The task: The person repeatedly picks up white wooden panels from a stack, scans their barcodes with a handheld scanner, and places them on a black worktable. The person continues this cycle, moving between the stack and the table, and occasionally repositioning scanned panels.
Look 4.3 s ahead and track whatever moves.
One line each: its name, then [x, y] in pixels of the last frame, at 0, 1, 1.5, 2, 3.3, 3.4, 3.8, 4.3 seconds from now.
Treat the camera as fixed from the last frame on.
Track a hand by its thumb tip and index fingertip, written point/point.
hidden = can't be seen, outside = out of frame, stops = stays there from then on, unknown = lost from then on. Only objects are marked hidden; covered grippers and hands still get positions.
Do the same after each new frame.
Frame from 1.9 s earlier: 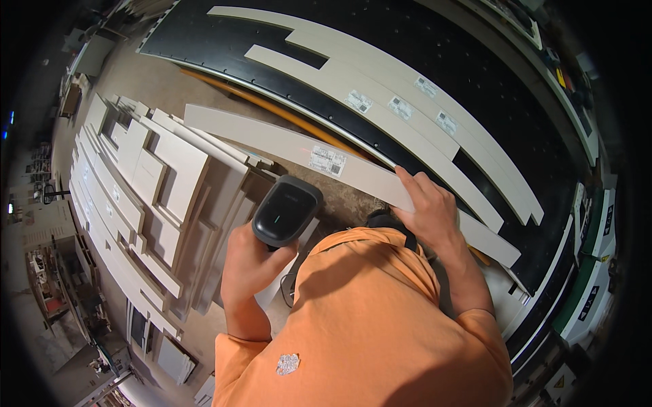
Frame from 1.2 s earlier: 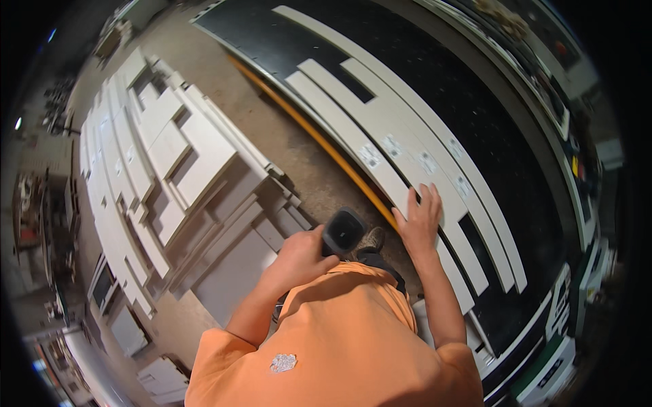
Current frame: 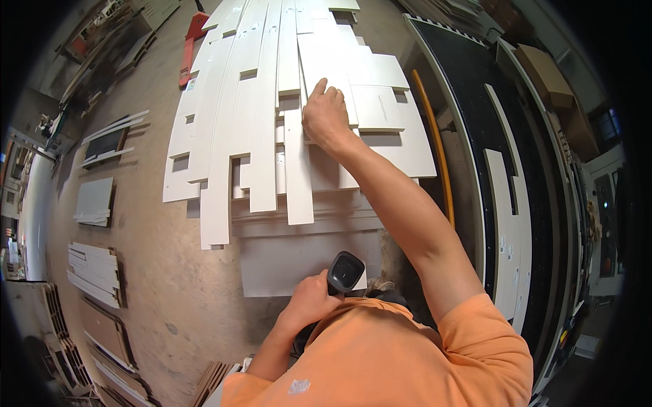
black handheld barcode scanner: [345, 273] [435, 278] [475, 270] [480, 266] [473, 250] [472, 249] [480, 254] [482, 258]
short white panel with label: [318, 66] [471, 258] [487, 273] [486, 278] stops
long white strip with drilled holes: hidden hidden hidden hidden [564, 340] [564, 340] [561, 309] [560, 292]
left hand: [339, 294]/[331, 281] [422, 302]/[423, 294] [475, 278]/[469, 280] [480, 276]/[475, 275] [474, 257]/[465, 257] [472, 257]/[463, 256] [480, 262]/[471, 266] [483, 268]/[477, 268]
right hand: [309, 108]/[327, 82] [464, 306]/[489, 295] [474, 301]/[489, 299] [520, 301]/[529, 300] [519, 318]/[524, 316] [520, 317]/[526, 313] [538, 311]/[546, 310] [544, 289]/[549, 291]

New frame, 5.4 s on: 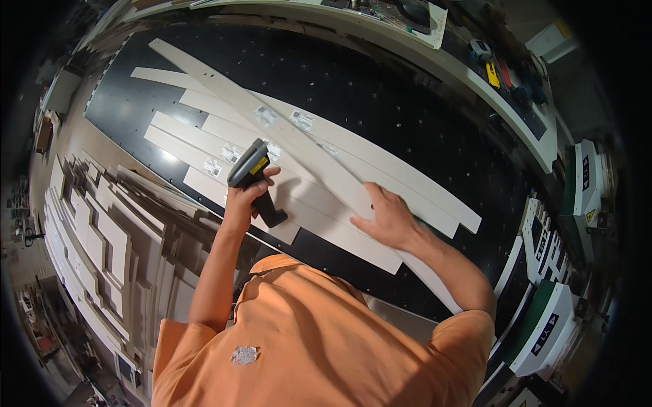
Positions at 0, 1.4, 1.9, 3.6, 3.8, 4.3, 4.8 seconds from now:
black handheld barcode scanner: [251, 170] [214, 174] [210, 173] [143, 367] outside outside outside
long white strip with drilled holes: [280, 132] [256, 191] [249, 191] [163, 323] [172, 372] outside outside
long narrow white panel with label: [302, 119] [413, 100] [449, 95] hidden hidden hidden hidden
left hand: [263, 184]/[267, 180] [223, 180]/[226, 176] [217, 178]/[223, 178] [154, 368]/[150, 359] outside outside outside
right hand: [357, 218]/[366, 190] [408, 108]/[426, 97] [452, 104]/[459, 96] [437, 112]/[453, 109] [272, 233]/[265, 188] [237, 384]/[221, 379] [212, 403]/[203, 399]

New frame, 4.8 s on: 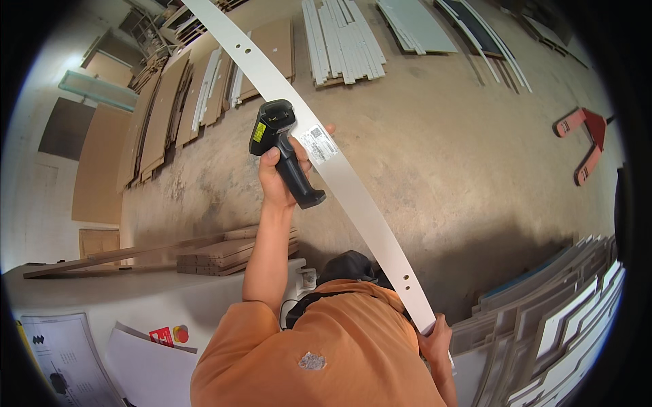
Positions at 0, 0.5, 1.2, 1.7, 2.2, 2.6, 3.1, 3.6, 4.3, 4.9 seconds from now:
black handheld barcode scanner: [275, 132] [300, 76] [340, 55] [238, 131] [247, 139] [256, 133] [311, 89] [367, 108] [469, 144] [493, 153]
long white strip with drilled holes: [322, 151] [319, 100] [344, 42] [338, 40] [347, 37] [347, 37] [347, 37] [347, 37] hidden hidden
left hand: [273, 148]/[300, 160] [305, 79]/[311, 87] [341, 55]/[346, 62] [243, 127]/[244, 135] [252, 137]/[253, 144] [257, 134]/[251, 141] [309, 91]/[306, 93] [361, 112]/[355, 108] [464, 145]/[460, 139] [489, 154]/[484, 146]
right hand: [416, 328]/[432, 318] [409, 224]/[425, 210] [377, 94]/[389, 90] [342, 56]/[350, 51] [347, 70]/[350, 71] [361, 164]/[366, 172] [301, 221]/[304, 229] [310, 231]/[310, 236] [541, 318]/[542, 332] unknown

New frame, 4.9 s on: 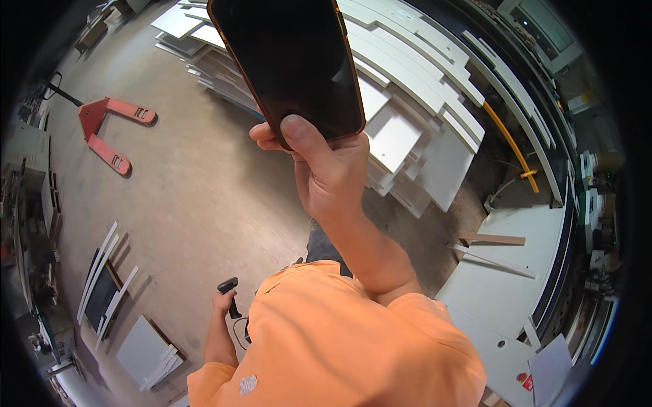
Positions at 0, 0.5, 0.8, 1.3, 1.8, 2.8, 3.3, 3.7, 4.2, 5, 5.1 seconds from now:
black handheld barcode scanner: [228, 287] [212, 242] [186, 175] [176, 60] [220, 75] [265, 50] [216, 26] [194, 24] [201, 28] [196, 32] [192, 35]
smartphone with orange case: [290, 63] [250, 6] [214, 52] [203, 87] [241, 125] hidden hidden hidden hidden hidden hidden
short narrow white panel with label: hidden hidden outside outside outside outside outside [213, 32] [217, 43] [213, 51] [208, 53]
long white panel with label: hidden hidden outside outside outside outside outside outside outside [256, 10] [256, 11]
left hand: [234, 292]/[230, 297] [216, 248]/[213, 255] [190, 181]/[186, 188] [175, 69]/[187, 69] [215, 91]/[228, 80] [252, 62]/[259, 61] [218, 25]/[225, 35] [193, 26]/[204, 32] [203, 31]/[213, 32] [200, 34]/[207, 37] [196, 37]/[203, 42]
right hand: [291, 115]/[282, 101] [247, 34]/[244, 29] [236, 44]/[216, 52] [227, 82]/[204, 86] [258, 119]/[238, 119] [270, 215]/[273, 219] [257, 14]/outside [221, 59]/[233, 35] [261, 51]/[276, 33] [300, 55]/[323, 36] [307, 60]/[329, 41]

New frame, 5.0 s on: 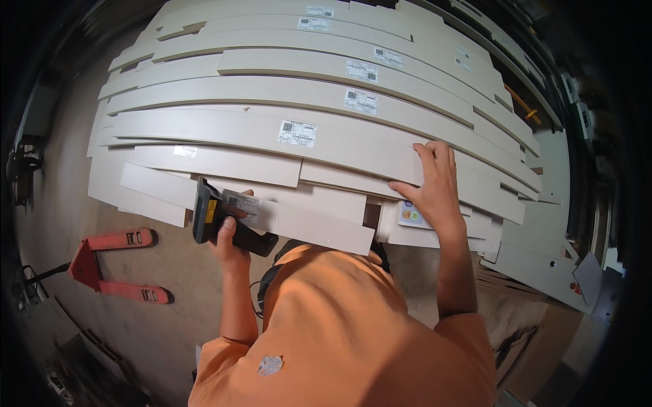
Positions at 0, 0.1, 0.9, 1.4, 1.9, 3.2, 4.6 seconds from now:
black handheld barcode scanner: [211, 215] [208, 222] [291, 366] outside outside outside outside
short narrow white panel with label: [246, 209] [241, 215] [296, 361] outside outside outside [434, 406]
long white panel with label: [298, 133] [299, 134] [249, 328] [324, 372] outside outside hidden
left hand: [227, 219]/[234, 208] [225, 227]/[233, 216] [300, 361]/[299, 358] outside outside outside outside
right hand: [401, 185]/[420, 149] [416, 193]/[432, 158] [380, 308]/[354, 291] [362, 338]/[351, 329] [323, 390]/[309, 385] [307, 402]/[297, 405] outside

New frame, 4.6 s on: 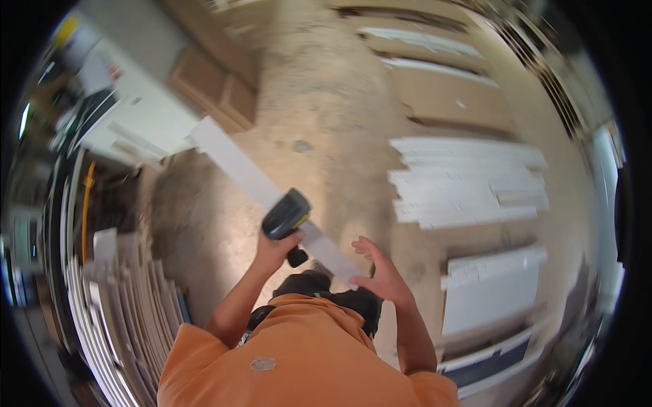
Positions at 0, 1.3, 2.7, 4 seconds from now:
black handheld barcode scanner: [286, 216] [91, 195] [69, 238] [65, 225]
short narrow white panel with label: [280, 206] [80, 177] [60, 228] [60, 221]
left hand: [300, 233]/[296, 219] [93, 196]/[93, 200] [69, 232]/[71, 233] [64, 220]/[68, 219]
right hand: [351, 279]/[361, 240] [111, 157]/[102, 153] [74, 211]/[70, 212] [67, 213]/[63, 214]

